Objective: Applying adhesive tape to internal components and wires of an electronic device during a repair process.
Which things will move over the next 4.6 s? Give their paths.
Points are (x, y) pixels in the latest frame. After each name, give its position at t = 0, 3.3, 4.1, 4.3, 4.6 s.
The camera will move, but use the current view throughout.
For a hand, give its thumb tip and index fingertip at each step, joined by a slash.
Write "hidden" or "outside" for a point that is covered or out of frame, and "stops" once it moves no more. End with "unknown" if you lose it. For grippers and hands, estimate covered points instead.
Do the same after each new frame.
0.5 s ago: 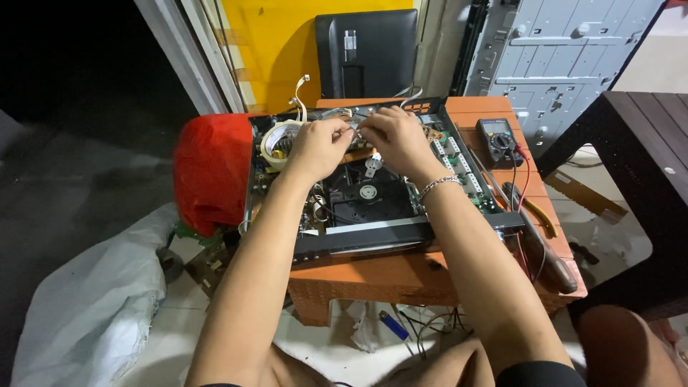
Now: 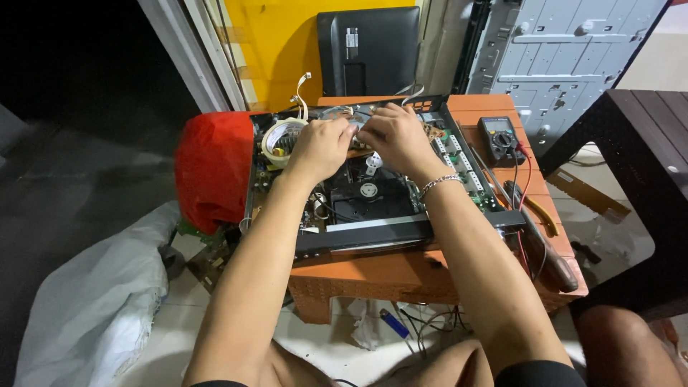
green circuit board: hidden (380, 153) (382, 143) (383, 145) (394, 119)
roll of masking tape: (284, 143) (284, 143) (306, 136) (301, 138) (297, 138)
left hand: (352, 130)/(343, 143) outside (328, 140)/(304, 109) (321, 138)/(294, 115) (321, 142)/(289, 120)
right hand: (360, 136)/(366, 135) (396, 103)/(389, 119) (384, 133)/(392, 127) (391, 147)/(399, 137) (401, 115)/(416, 93)

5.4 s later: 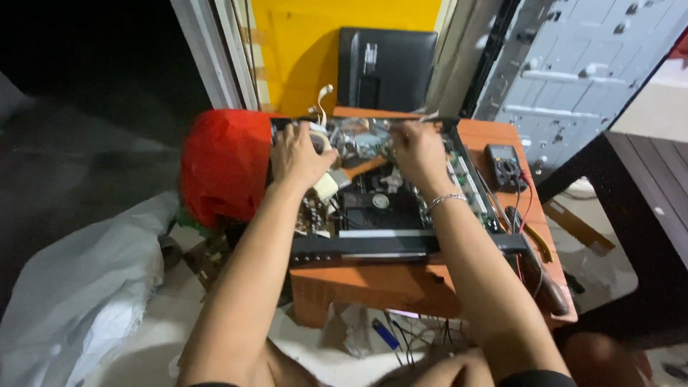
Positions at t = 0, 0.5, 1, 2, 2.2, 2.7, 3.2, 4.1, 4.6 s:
roll of masking tape: (316, 141) (316, 147) (316, 145) (294, 151) stops
thin gray wire: hidden (346, 134) (363, 117) (368, 129) (370, 132) (368, 133) (370, 136) (378, 133) (377, 140)
left hand: (333, 151)/(309, 127) (332, 157)/(310, 139) (333, 157)/(311, 142) (362, 141)/(364, 126) (368, 139)/(369, 130) (364, 142)/(363, 142) (366, 144)/(366, 143) (367, 146)/(368, 146) (369, 154)/(371, 154)
right hand: (394, 138)/(397, 138) (355, 143)/(362, 139) (377, 128)/(377, 131) (373, 145)/(373, 139) (370, 147)/(370, 141) (373, 140)/(373, 133) (376, 138)/(379, 143) (500, 106)/(492, 90) (540, 230)/(547, 228)

